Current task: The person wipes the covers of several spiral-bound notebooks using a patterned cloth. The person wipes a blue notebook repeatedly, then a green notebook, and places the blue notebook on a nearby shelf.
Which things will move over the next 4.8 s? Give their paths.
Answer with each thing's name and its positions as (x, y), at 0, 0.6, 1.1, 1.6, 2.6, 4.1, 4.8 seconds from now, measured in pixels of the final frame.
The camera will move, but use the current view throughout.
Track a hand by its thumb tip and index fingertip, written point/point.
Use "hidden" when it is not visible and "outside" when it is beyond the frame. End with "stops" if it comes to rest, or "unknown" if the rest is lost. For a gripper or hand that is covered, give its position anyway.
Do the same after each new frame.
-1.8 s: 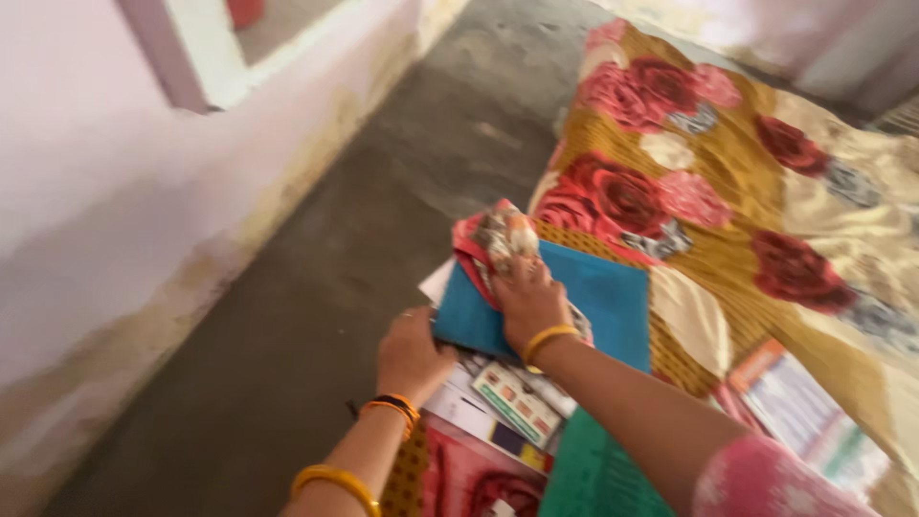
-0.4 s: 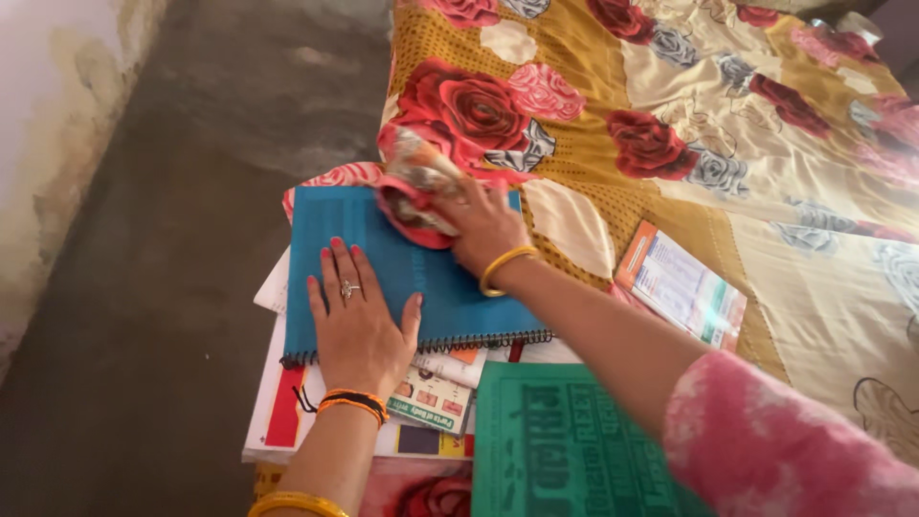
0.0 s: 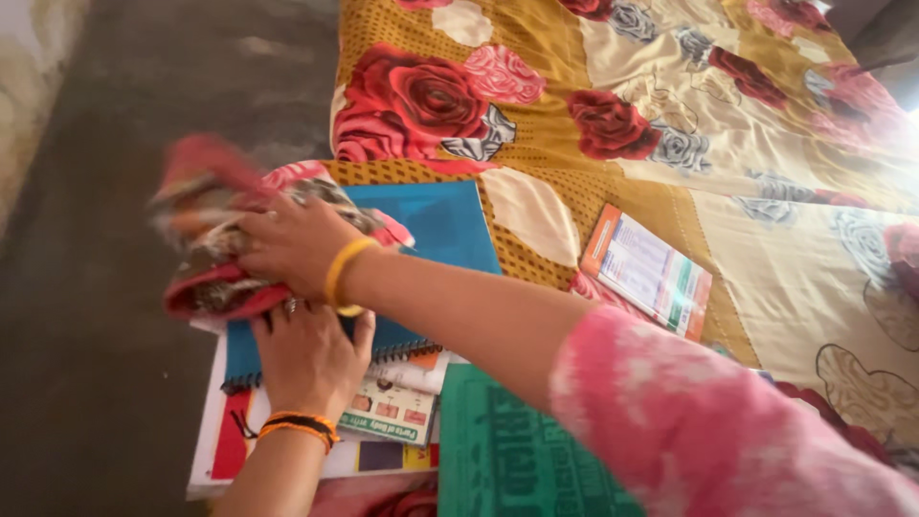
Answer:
red-edged patterned cloth: (218, 230) (306, 182) (459, 196) (428, 210) (457, 190) (443, 197) (437, 241)
left hand: (372, 311)/(312, 283) (373, 307)/(306, 264) stops
right hand: (278, 269)/(251, 261) (356, 243)/(323, 198) (470, 244)/(455, 191) (457, 275)/(438, 220) (472, 232)/(457, 191) (461, 242)/(461, 180) (488, 302)/(431, 268)

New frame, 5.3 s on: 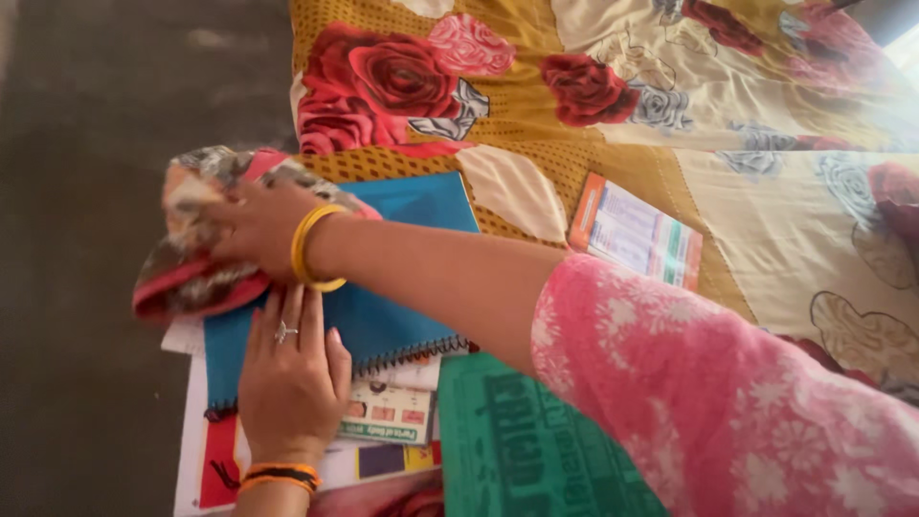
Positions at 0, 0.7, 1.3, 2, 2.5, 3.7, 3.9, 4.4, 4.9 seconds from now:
red-edged patterned cloth: (210, 234) (367, 197) (427, 174) (415, 179) (326, 236) (409, 191) (345, 202) (391, 152) (211, 227)
right hand: (250, 263)/(214, 261) (384, 272)/(358, 204) (454, 207)/(434, 172) (440, 242)/(423, 187) (367, 316)/(341, 251) (437, 249)/(414, 197) (390, 276)/(350, 229) (390, 209)/(347, 155) (229, 234)/(212, 229)

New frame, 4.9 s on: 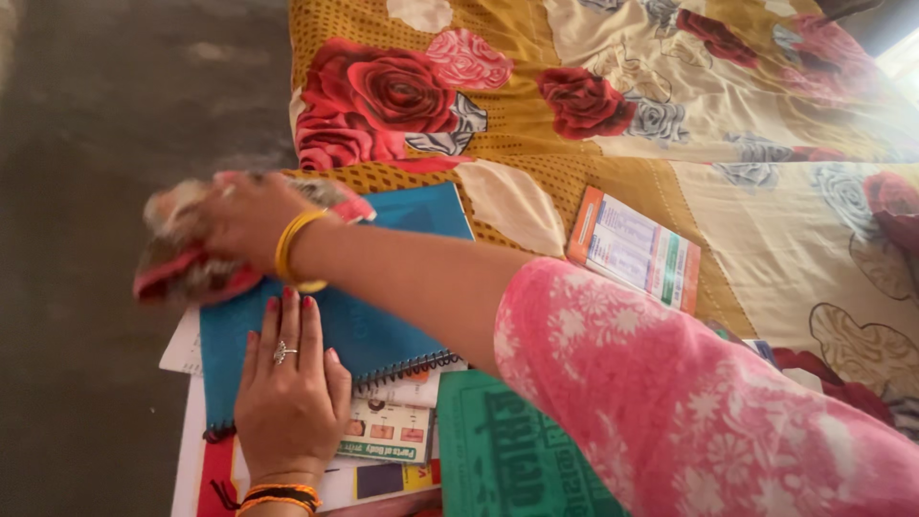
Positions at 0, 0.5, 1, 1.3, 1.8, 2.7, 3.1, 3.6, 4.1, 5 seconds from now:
red-edged patterned cloth: (208, 241) (222, 266) (451, 194) (308, 277) (453, 219) (377, 176) (196, 249) (229, 274) (448, 210) (122, 285)
left hand: (329, 355)/(306, 299) (330, 360)/(312, 344) (326, 356)/(305, 304) (333, 358)/(308, 323) (323, 356)/(301, 305) (326, 355)/(302, 303) (328, 354)/(302, 301) (252, 340)/(214, 315) (311, 339)/(209, 309) (111, 316)/(140, 294)
right hand: (227, 248)/(210, 243) (292, 330)/(241, 302) (470, 250)/(458, 205) (367, 365)/(301, 306) (478, 288)/(454, 225) (390, 251)/(356, 183) (250, 261)/(229, 258) (290, 362)/(200, 309) (482, 281)/(455, 231) (226, 329)/(161, 182)

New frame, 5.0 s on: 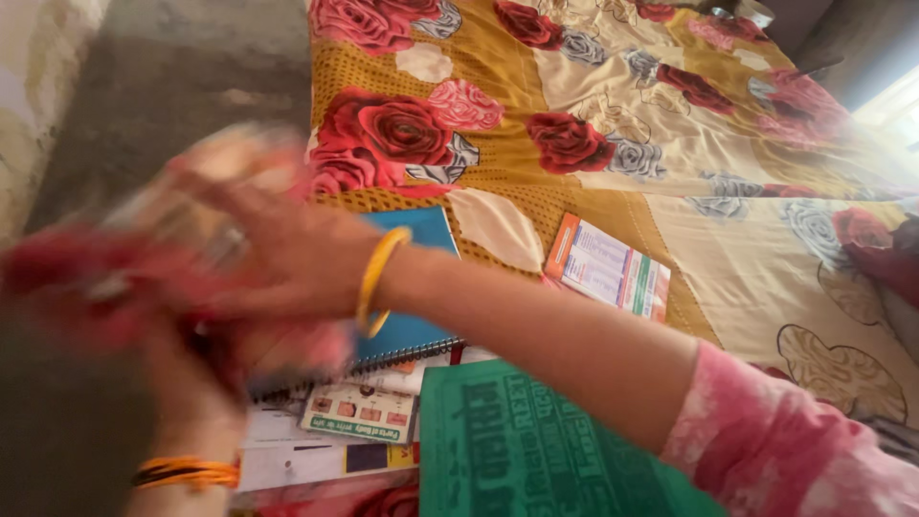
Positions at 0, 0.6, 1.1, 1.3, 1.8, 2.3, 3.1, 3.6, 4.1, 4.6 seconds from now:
red-edged patterned cloth: (179, 251) (287, 289) (90, 354) (175, 242) (210, 250) (259, 269) (342, 303) (320, 207) (422, 199) (226, 283)
left hand: (171, 273)/(187, 266) (305, 331)/(298, 271) (288, 334)/(289, 308) (297, 325)/(294, 308) (216, 275)/(206, 278) (223, 255)/(210, 267) (353, 368)/(277, 302) (359, 370)/(267, 306) (364, 369)/(257, 298) (360, 364)/(265, 306)
right hand: (251, 287)/(214, 178) (320, 288)/(312, 255) (351, 278)/(334, 253) (346, 275)/(331, 251) (359, 264)/(343, 243) (277, 292)/(302, 249) (418, 339)/(379, 297) (333, 265)/(302, 219) (461, 218)/(439, 168) (278, 272)/(246, 263)

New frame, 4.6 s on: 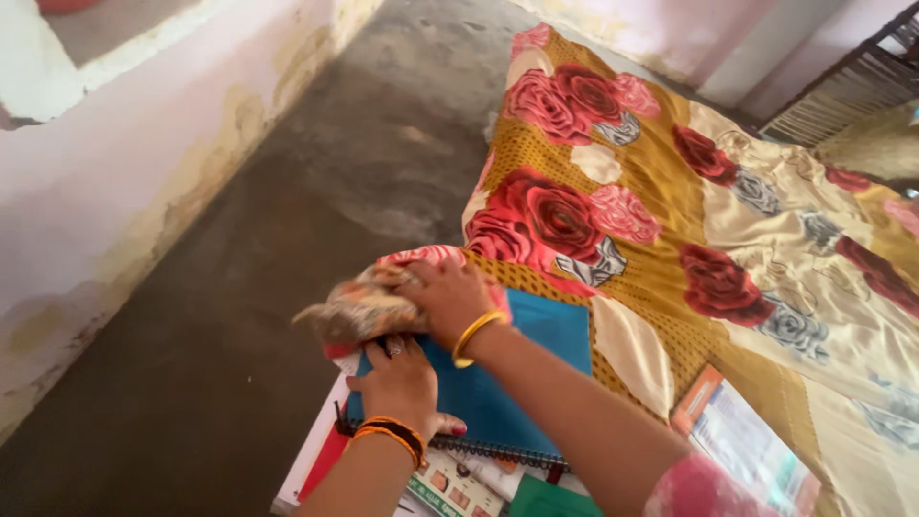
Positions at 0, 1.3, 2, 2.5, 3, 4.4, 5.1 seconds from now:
red-edged patterned cloth: (376, 304) (426, 335) (558, 283) (805, 238) (461, 309) (425, 254) (533, 334)
blue spiral notebook: (477, 371) (477, 371) (465, 373) (539, 222) (441, 355) (456, 357) (456, 357)
left hand: (463, 437)/(399, 339) (432, 386)/(404, 327) (562, 477)/(567, 421) (532, 165)/(516, 171) (349, 357)/(353, 354) (419, 419)/(342, 379) (422, 412)/(372, 355)
right hand: (421, 313)/(399, 294) (475, 413)/(468, 352) (603, 326)/(613, 274) (812, 286)/(843, 247) (475, 320)/(483, 268) (461, 264)/(441, 243) (569, 390)/(555, 324)

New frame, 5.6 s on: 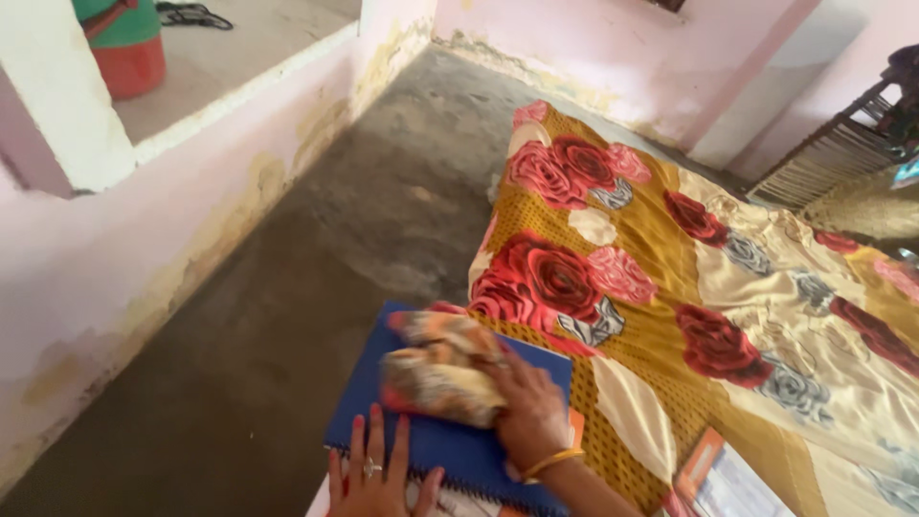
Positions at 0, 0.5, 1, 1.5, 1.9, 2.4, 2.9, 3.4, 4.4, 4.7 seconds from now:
red-edged patterned cloth: (445, 371) (374, 354) (379, 306) (332, 409) (532, 344) (250, 420) outside outside outside outside
left hand: (437, 468)/(399, 416) (459, 493)/(443, 448) (447, 477)/(442, 445) (449, 495)/(432, 447) (453, 513)/(441, 456) (202, 425)/(172, 382) outside outside outside outside
right hand: (505, 418)/(491, 369) (414, 393)/(385, 369) (414, 282)/(399, 275) (394, 396)/(365, 367) (578, 380)/(569, 345) (310, 422)/(313, 394) (110, 342)/(163, 325) outside (18, 71)/(42, 30) outside

